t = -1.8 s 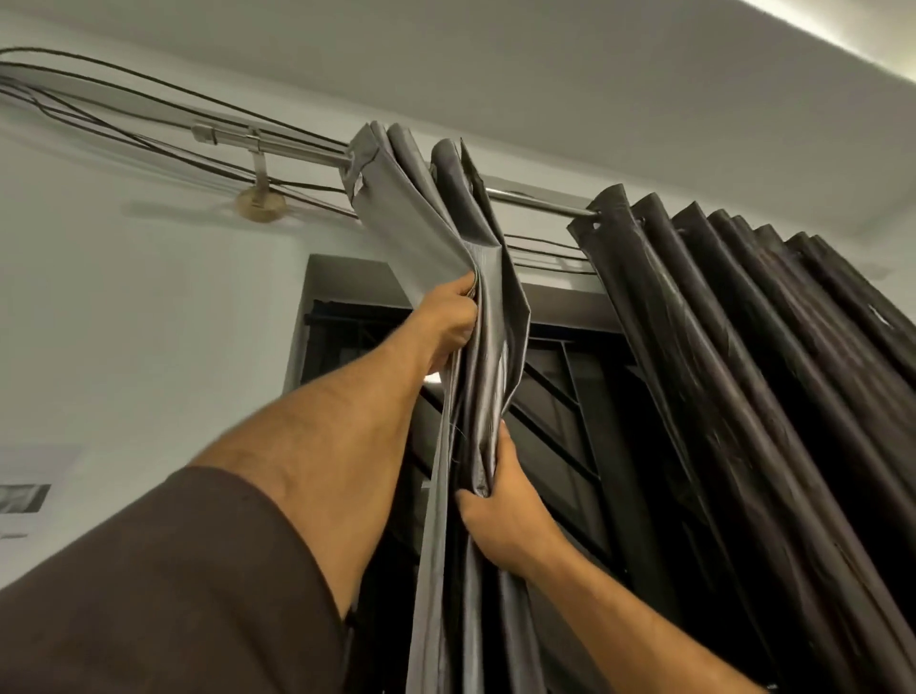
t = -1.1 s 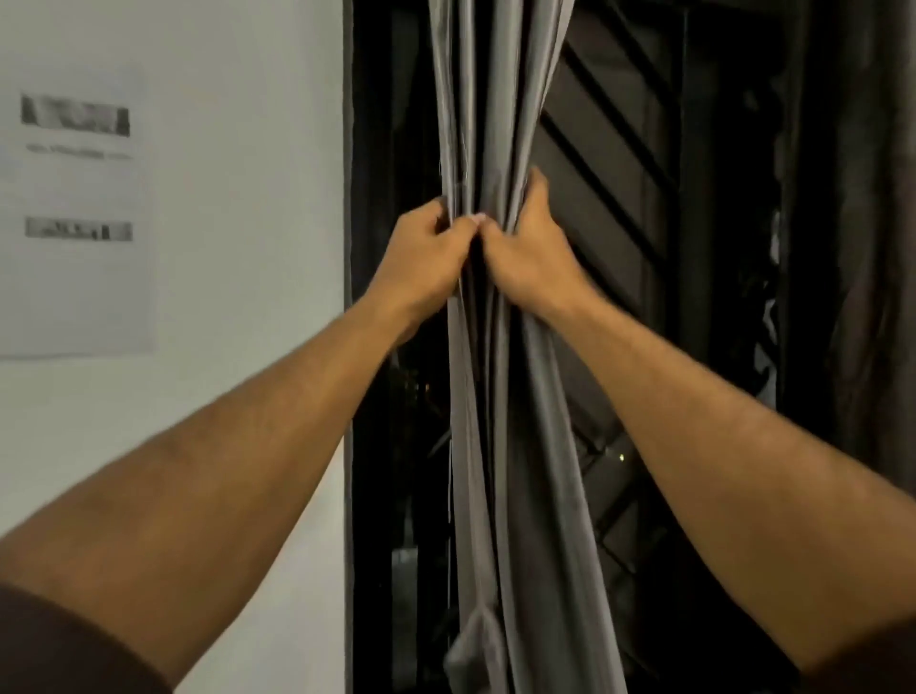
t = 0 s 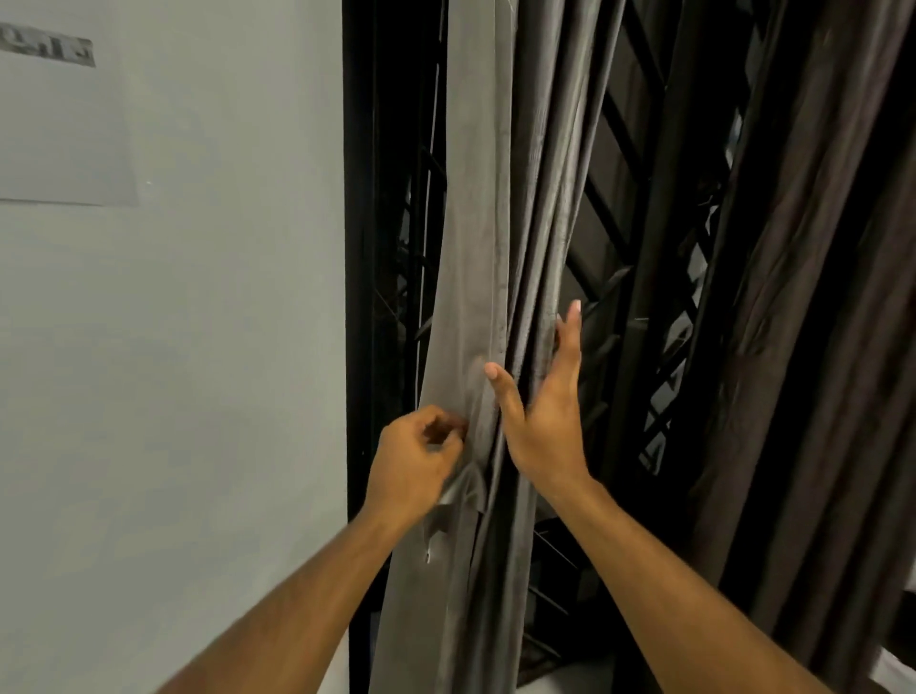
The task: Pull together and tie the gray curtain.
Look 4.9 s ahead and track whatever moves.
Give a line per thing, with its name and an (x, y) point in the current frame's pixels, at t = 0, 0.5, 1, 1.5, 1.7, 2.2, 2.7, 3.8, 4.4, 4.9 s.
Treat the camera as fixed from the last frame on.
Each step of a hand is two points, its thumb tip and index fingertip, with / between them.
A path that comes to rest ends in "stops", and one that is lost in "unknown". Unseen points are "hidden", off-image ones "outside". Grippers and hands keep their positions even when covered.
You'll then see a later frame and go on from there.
gray curtain: (487, 358) (493, 373) (489, 386) (512, 398) (500, 399) (503, 406) (511, 399) (496, 404) (485, 414) (493, 413)
gray curtain tie strap: (461, 494) (461, 494) (461, 494) (461, 494) (461, 494) (461, 494) (461, 494) (461, 494) (504, 527) (473, 506)
left hand: (462, 434)/(468, 425) (444, 430)/(424, 380) (465, 426)/(450, 398) (480, 445)/(471, 456) (467, 457)/(468, 438) (462, 451)/(466, 437) (506, 474)/(500, 432) (486, 477)/(487, 451) (488, 514)/(487, 488) (454, 490)/(461, 496)
right hand: (490, 362)/(559, 302) (481, 398)/(492, 402) (491, 410)/(502, 439) (502, 411)/(522, 456) (485, 408)/(512, 461) (516, 443)/(524, 422) (491, 422)/(490, 457) (526, 380)/(529, 367) (487, 424)/(468, 387) (497, 434)/(483, 399)

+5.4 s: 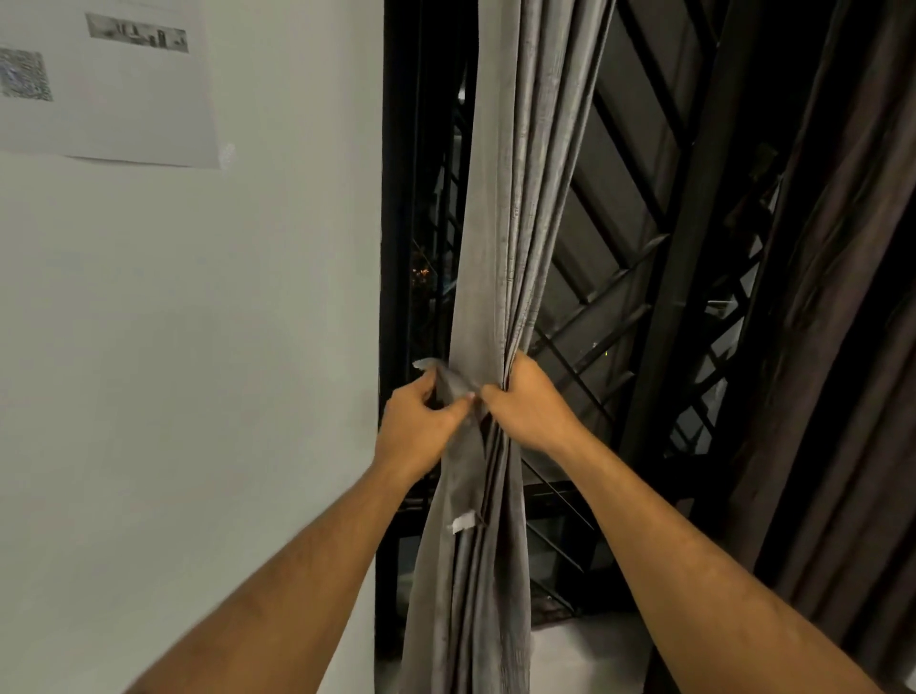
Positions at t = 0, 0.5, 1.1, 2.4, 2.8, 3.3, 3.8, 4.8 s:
gray curtain: (487, 351) (491, 351) (485, 352) (502, 384) (522, 391) (510, 389) (493, 393) (483, 394)
gray curtain tie strap: (461, 436) (475, 472) (480, 453) (497, 473) (531, 463) (509, 443) (499, 454) (474, 473)
left hand: (478, 396)/(469, 376) (524, 418)/(502, 388) (508, 428)/(509, 403) (494, 445)/(506, 455) (527, 458)/(542, 467) (508, 467)/(523, 462) (480, 471)/(494, 468) (476, 452)/(480, 469)
right hand: (483, 387)/(474, 351) (522, 323)/(479, 328) (519, 395)/(518, 416) (507, 470)/(518, 498) (536, 483)/(521, 479) (514, 450)/(506, 480) (532, 475)/(531, 486) (486, 459)/(509, 449)

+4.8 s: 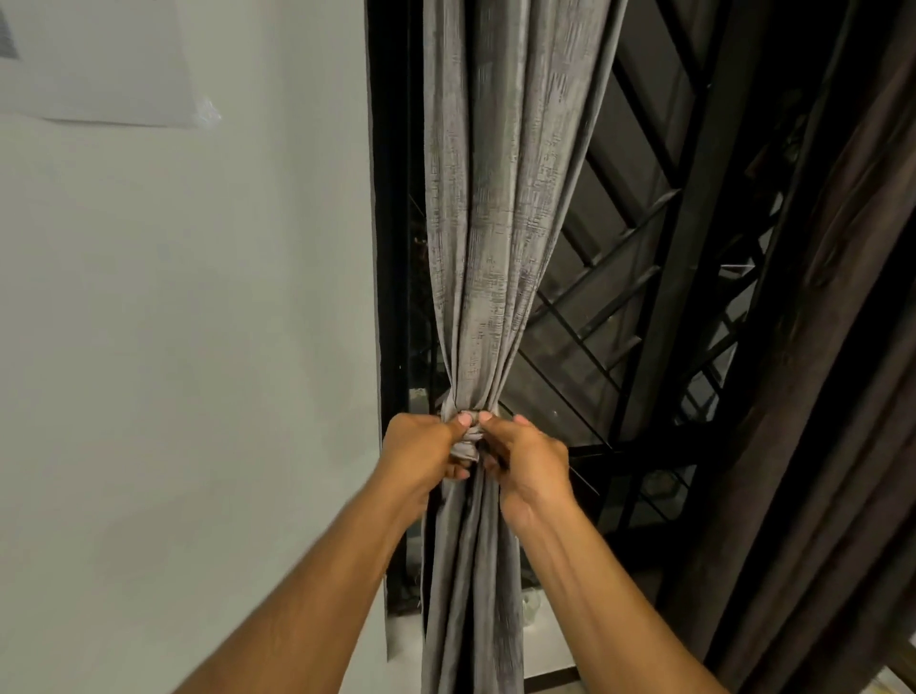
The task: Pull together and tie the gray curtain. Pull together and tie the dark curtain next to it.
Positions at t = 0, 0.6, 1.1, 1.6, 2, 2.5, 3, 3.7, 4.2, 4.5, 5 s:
gray curtain: (477, 358) (476, 361) (491, 361) (705, 109) stops
dark brown curtain: (809, 358) (809, 358) (809, 358) (809, 358) (809, 358) (809, 358) outside outside outside outside outside
gray curtain tie strap: (468, 436) (470, 430) (480, 418) (542, 372) stops
left hand: (470, 416)/(474, 433) (464, 415)/(469, 433) (451, 434)/(451, 425) (566, 331)/(555, 317) (762, 184)/(740, 151) outside outside outside outside outside outside
right hand: (479, 423)/(503, 413) (483, 417)/(484, 438) (539, 395)/(534, 426) (563, 351)/(566, 368) (757, 183)/(793, 141) outside outside outside outside outside outside

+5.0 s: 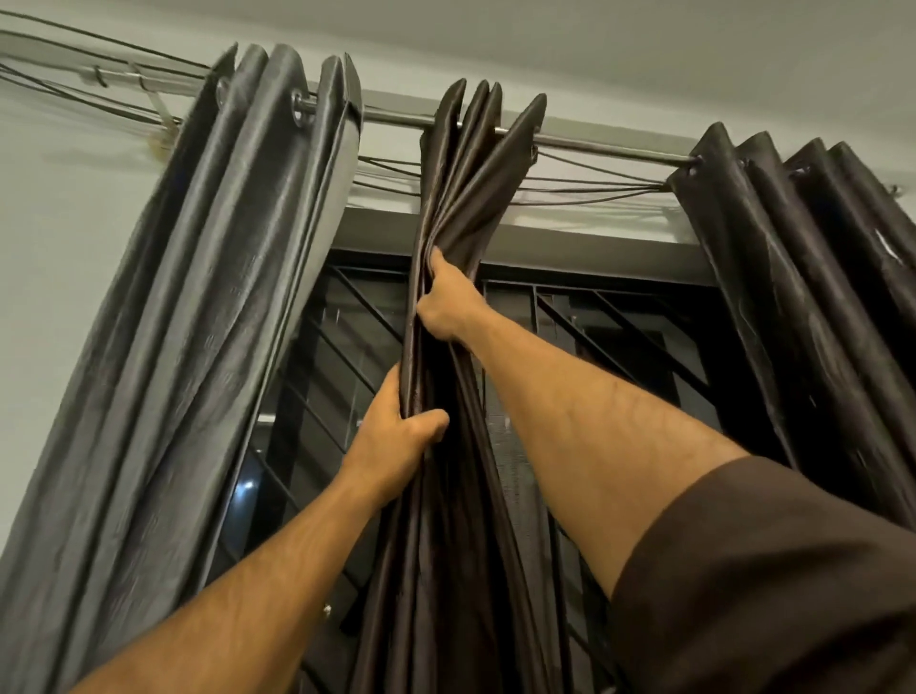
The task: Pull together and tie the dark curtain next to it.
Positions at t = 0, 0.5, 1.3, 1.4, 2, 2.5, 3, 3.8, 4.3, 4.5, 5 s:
dark brown curtain: (447, 415) (472, 507) (519, 610) (519, 605) (515, 606) (497, 608) (470, 608) (486, 607) (475, 600) (463, 594) (465, 616)
dark brown curtain tie strap: hidden hidden (463, 634) (452, 607) outside stops
left hand: (445, 421)/(439, 362) (439, 498)/(456, 449) (439, 578)/(421, 594) (434, 566)/(407, 544) (529, 577)/(507, 607) (446, 612)/(455, 598) (441, 625)/(433, 585) (461, 602)/(440, 595) (455, 628)/(449, 603) (471, 642)/(460, 608) (424, 642)/(435, 616)
right hand: (424, 300)/(438, 244) (463, 411)/(457, 343) (545, 620)/(528, 565) (545, 617)/(528, 563) (512, 627)/(529, 524) (516, 592)/(528, 617) (480, 591)/(480, 604) (516, 595)/(516, 624) (472, 583)/(449, 632) (481, 575)/(448, 594) (489, 617)/(525, 583)

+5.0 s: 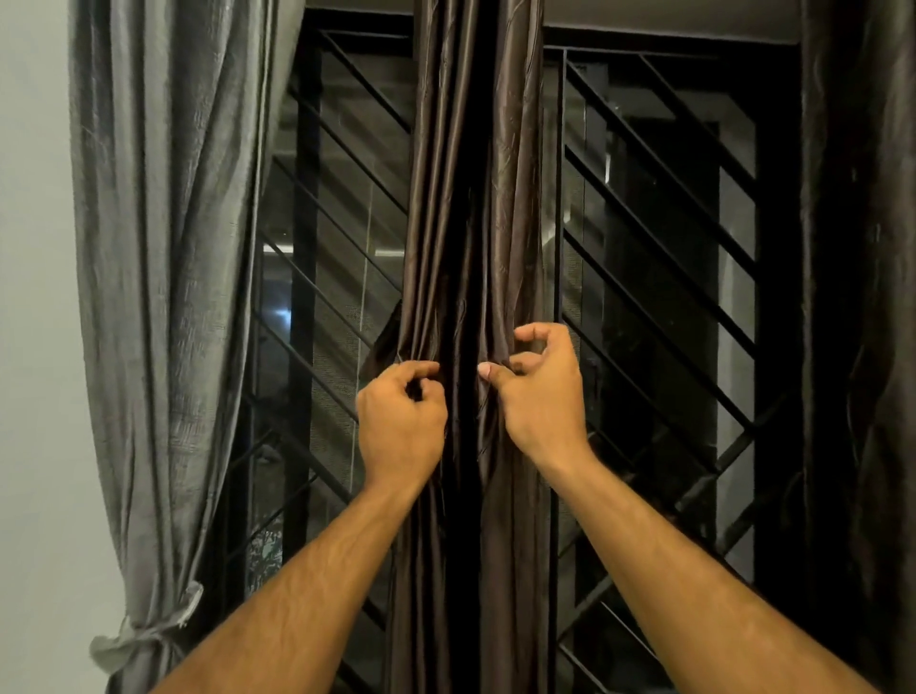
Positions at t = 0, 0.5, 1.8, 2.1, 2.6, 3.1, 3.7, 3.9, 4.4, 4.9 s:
dark brown curtain: (465, 365) (467, 366) (470, 339) (473, 341) (477, 343) (458, 342) (431, 338) (428, 341) (427, 359) (440, 368)
dark brown curtain tie strap: (381, 351) (381, 351) (381, 351) (392, 334) (382, 335) (413, 349) (476, 362) (484, 349) (415, 330) (426, 348)
left hand: (428, 375)/(437, 360) (450, 366)/(448, 358) (398, 305)/(382, 290) (412, 315)/(412, 299) (413, 319)/(418, 323) (495, 289)/(486, 320) (437, 309)/(424, 300) (436, 306)/(425, 297) (440, 306)/(436, 316) (410, 323)/(416, 324)
right hand: (482, 360)/(514, 335) (475, 353)/(466, 366) (480, 346)/(490, 346) (483, 344)/(491, 340) (492, 353)/(473, 350) (436, 367)/(429, 336) (472, 313)/(458, 325) (474, 328)/(462, 340) (423, 310)/(425, 314) (420, 354)/(440, 346)

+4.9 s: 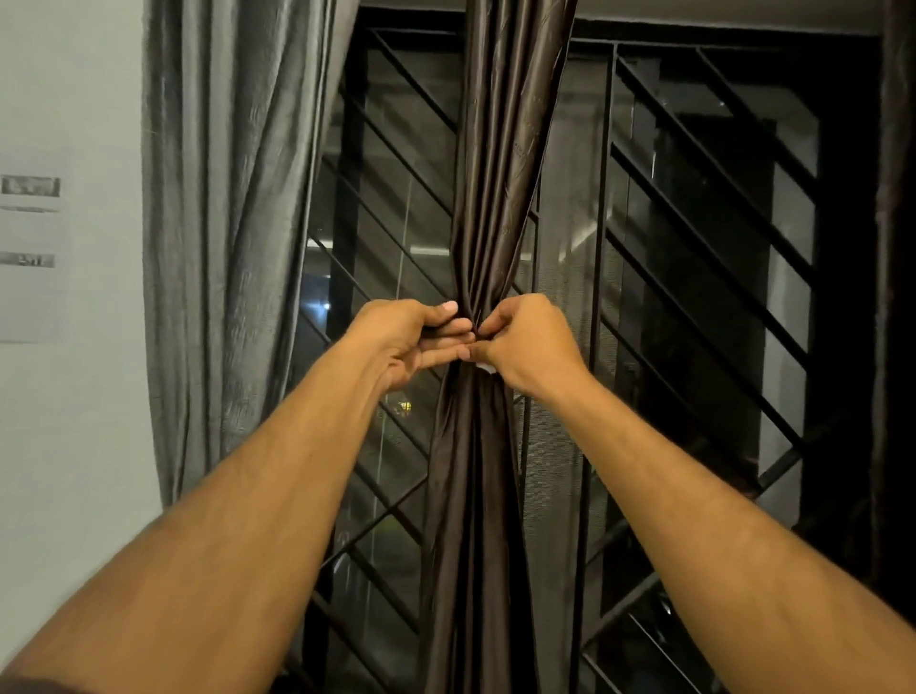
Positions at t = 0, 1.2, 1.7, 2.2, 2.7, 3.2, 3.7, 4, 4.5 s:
dark brown curtain: (479, 365) (491, 360) (501, 366) (522, 367) (502, 365) (500, 362) (501, 347) (525, 348) (525, 348)
dark brown curtain tie strap: (475, 343) (481, 311) (491, 330) (518, 326) (504, 324) (502, 327) (506, 311) (551, 309) hidden
left hand: (451, 319)/(457, 320) (479, 322)/(479, 324) (470, 325)/(486, 323) (526, 314)/(517, 331) (494, 329)/(503, 328) (491, 319)/(490, 329) (474, 307)/(471, 316) (561, 320)/(552, 296) outside/(897, 320)
right hand: (460, 350)/(481, 343) (498, 310)/(485, 320) (484, 349)/(488, 354) (514, 344)/(516, 347) (507, 318)/(511, 313) (510, 319)/(518, 335) (542, 290)/(559, 318) (571, 285)/(588, 306) outside

